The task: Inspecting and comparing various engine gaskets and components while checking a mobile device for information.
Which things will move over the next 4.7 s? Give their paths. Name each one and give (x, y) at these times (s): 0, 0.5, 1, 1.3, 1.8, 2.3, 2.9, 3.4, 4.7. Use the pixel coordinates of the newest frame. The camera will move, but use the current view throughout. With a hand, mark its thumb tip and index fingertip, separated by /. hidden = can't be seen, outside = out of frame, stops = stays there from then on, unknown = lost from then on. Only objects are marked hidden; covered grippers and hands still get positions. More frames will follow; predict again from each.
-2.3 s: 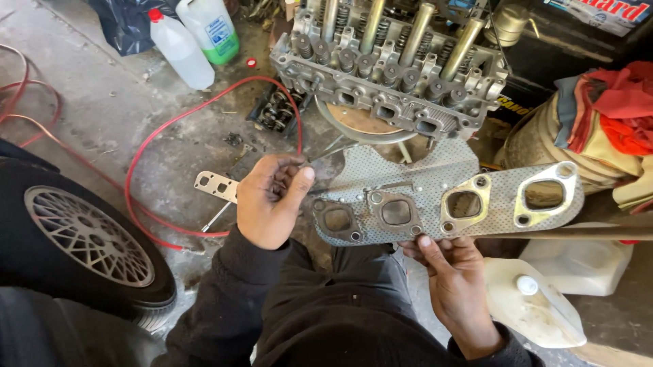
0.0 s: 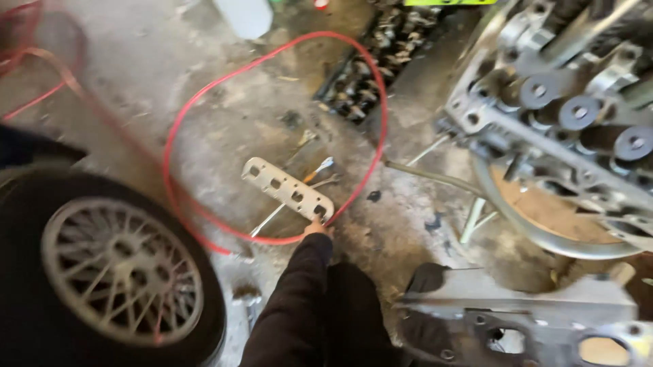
small flat four-port gasket: (287, 190) (303, 210) (345, 267) (353, 270) (355, 274) (355, 271) (358, 273) (359, 280) outside
left hand: (333, 229)/(319, 213) (341, 243)/(334, 232) (383, 312)/(375, 293) (385, 309)/(374, 290) (385, 310)/(372, 290) (383, 305)/(373, 289) (385, 306)/(374, 289) (387, 313)/(377, 299) outside

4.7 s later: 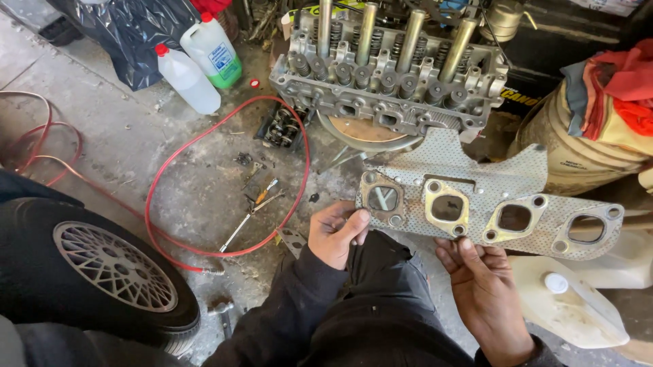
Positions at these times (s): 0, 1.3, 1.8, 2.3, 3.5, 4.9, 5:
large perforated metal gasket: (480, 206) (507, 217) (503, 234) (448, 215) (464, 215) (425, 215) (425, 214)
left hand: (363, 215)/(368, 215) (371, 221)/(377, 219) (388, 229)/(395, 231) (349, 205)/(355, 204) (346, 203)/(353, 204) (328, 194)/(334, 196) (326, 194)/(332, 196)
right hand: (467, 244)/(470, 238) (488, 257)/(488, 245) (492, 275)/(491, 260) (491, 293)/(478, 279) (578, 280)/(571, 275) (544, 276)/(530, 272) (540, 277)/(533, 283)

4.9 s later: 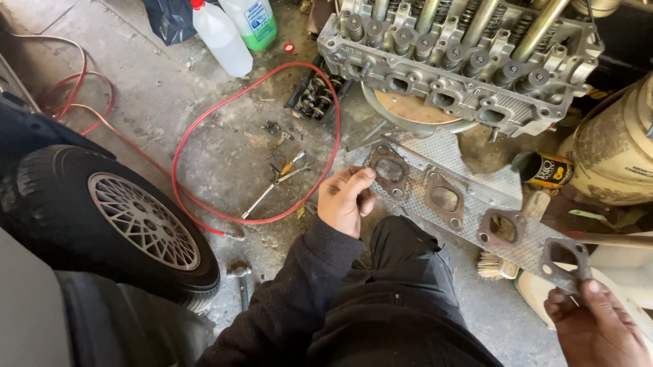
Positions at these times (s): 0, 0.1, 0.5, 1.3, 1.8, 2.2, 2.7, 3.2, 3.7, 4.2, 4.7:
large perforated metal gasket: (471, 206) (471, 205) (465, 208) (468, 210) (476, 209) (501, 205) (515, 190) (444, 87) (453, 168) (415, 193) (432, 196)
left hand: (368, 173)/(373, 175) (365, 172)/(371, 175) (363, 174)/(365, 180) (365, 177)/(368, 184) (369, 178)/(371, 183) (380, 180)/(385, 182) (385, 184)/(392, 173) (390, 219)/(376, 214) (473, 274)/(471, 247) (283, 141)/(282, 138) (293, 150)/(297, 150)
right hand: (596, 285)/(580, 279) (590, 286)/(582, 291) (580, 286)/(576, 295) (575, 288)/(569, 290) (582, 290)/(580, 298) (615, 290)/(612, 292) (636, 266)/(635, 262) (515, 265)/(524, 187) (503, 236)/(502, 218) (550, 263)/(548, 242) (571, 262)/(562, 241)

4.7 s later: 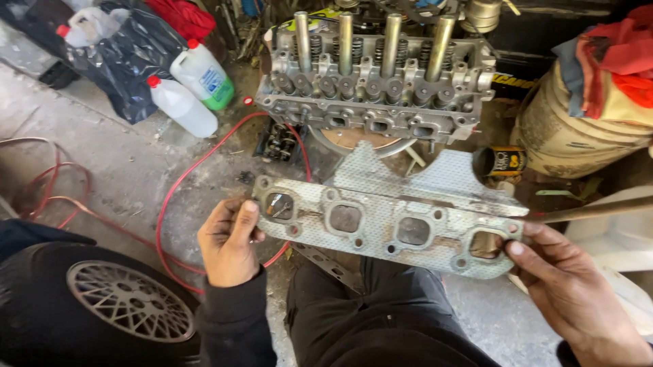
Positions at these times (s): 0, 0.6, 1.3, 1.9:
large perforated metal gasket: (382, 217) (414, 212) (429, 214) (408, 216)
left hand: (250, 204)/(255, 202) (274, 204)/(281, 205) (284, 214)/(289, 214) (340, 212)/(281, 188)
right hand: (519, 248)/(506, 231) (545, 234)/(536, 225) (552, 230)/(540, 227) (533, 251)/(528, 242)

